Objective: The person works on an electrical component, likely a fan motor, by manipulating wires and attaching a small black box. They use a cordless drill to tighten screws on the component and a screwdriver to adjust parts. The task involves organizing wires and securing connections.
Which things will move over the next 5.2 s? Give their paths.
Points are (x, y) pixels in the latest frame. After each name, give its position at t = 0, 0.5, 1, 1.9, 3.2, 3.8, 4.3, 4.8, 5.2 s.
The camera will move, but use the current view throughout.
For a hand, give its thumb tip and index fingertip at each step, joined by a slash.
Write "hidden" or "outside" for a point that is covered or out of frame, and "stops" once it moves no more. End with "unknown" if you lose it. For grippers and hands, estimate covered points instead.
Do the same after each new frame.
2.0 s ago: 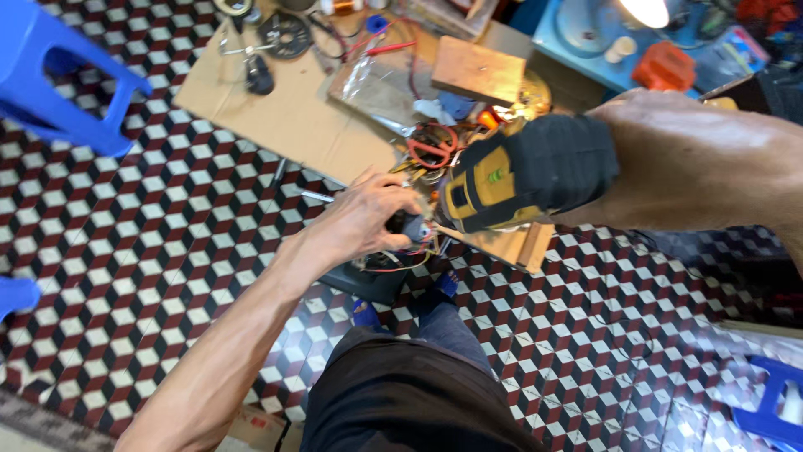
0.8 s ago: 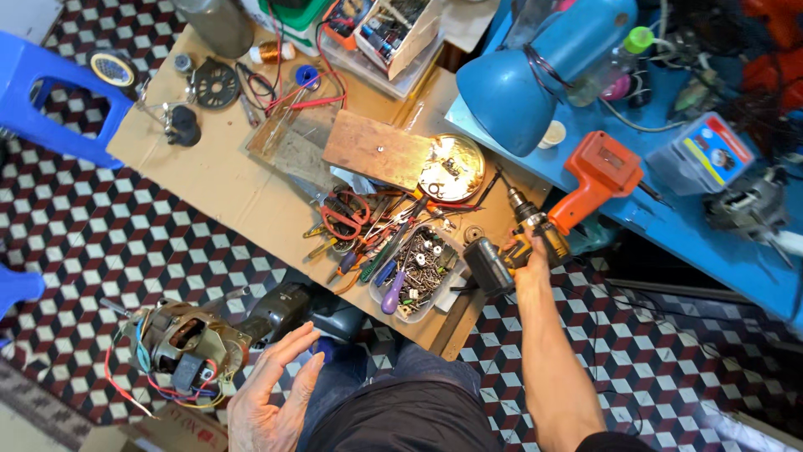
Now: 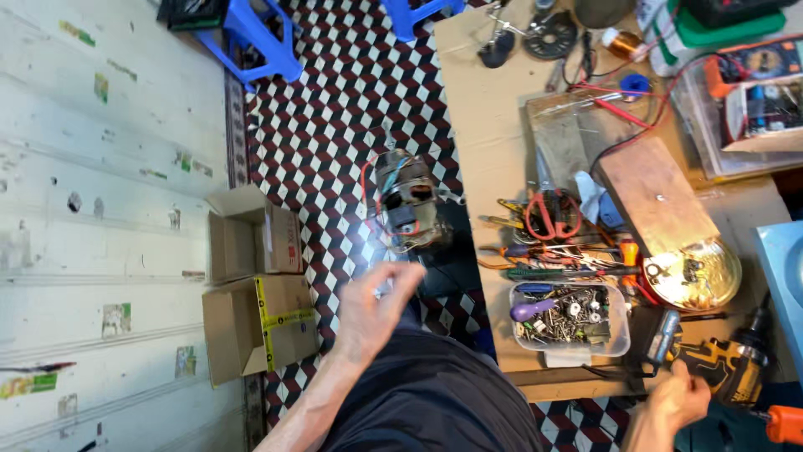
yellow and black cordless drill: (720, 360) (732, 382) stops
fan motor with wires: (406, 201) (406, 201) (406, 195) (423, 206) (442, 243) (437, 244) (434, 245) (440, 250) (447, 260)
left hand: (413, 274)/(414, 268) (377, 210)/(379, 194) (403, 195)/(411, 182) (420, 141)/(441, 143) (447, 171)/(454, 180) (440, 173)/(459, 176) (440, 174)/(459, 176) (438, 175)/(450, 182) (421, 176)/(431, 178)
right hand: (688, 351)/(693, 358) (472, 243)/(519, 214) (449, 236)/(495, 198) (453, 242)/(494, 204) (469, 280)/(514, 261) (464, 279)/(515, 262) (443, 285)/(485, 269) (435, 301)/(497, 295) (506, 407)/(534, 408)

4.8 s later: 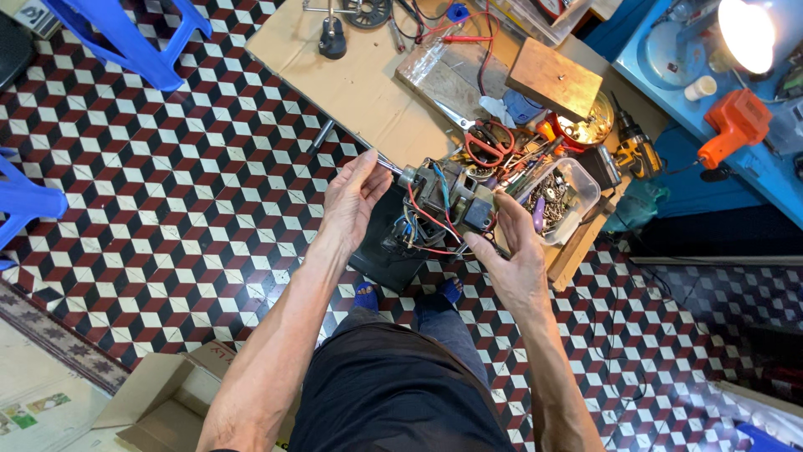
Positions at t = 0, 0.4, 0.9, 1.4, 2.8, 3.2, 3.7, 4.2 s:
purple-handled screwdriver: (540, 212) (540, 212) (540, 212) (540, 212) (596, 168) (545, 162) (567, 156) (681, 168)
fan motor with wires: (449, 198) (448, 212) (394, 225) (377, 240) (438, 179) (430, 190) (428, 187) (480, 198)
left hand: (367, 158)/(375, 158) (354, 168)/(359, 166) (310, 177)/(310, 182) (291, 178)/(289, 200) (436, 223)/(425, 186) (433, 221)/(449, 177) (445, 227)/(451, 174) (513, 213)/(517, 193)
right hand: (469, 240)/(498, 200) (543, 272)/(548, 260) (533, 192)/(530, 187) (484, 194)/(478, 192) (615, 143)/(640, 125) (551, 140)/(572, 119) (584, 128)/(604, 112) (737, 140)/(752, 133)

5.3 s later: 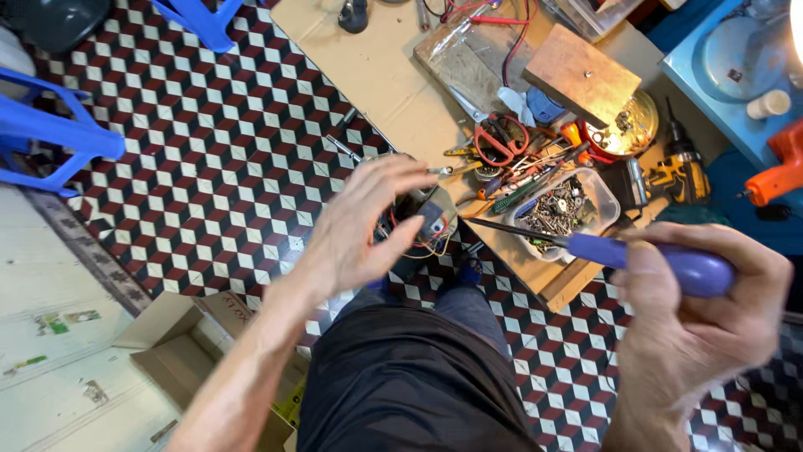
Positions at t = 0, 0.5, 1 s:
purple-handled screwdriver: (609, 252) (555, 245) (552, 244)
left hand: (427, 230)/(436, 190) (452, 251)/(470, 202) (440, 246)/(463, 203)
right hand: (648, 249)/(696, 244) (587, 220)/(630, 212) (572, 225)/(606, 212)

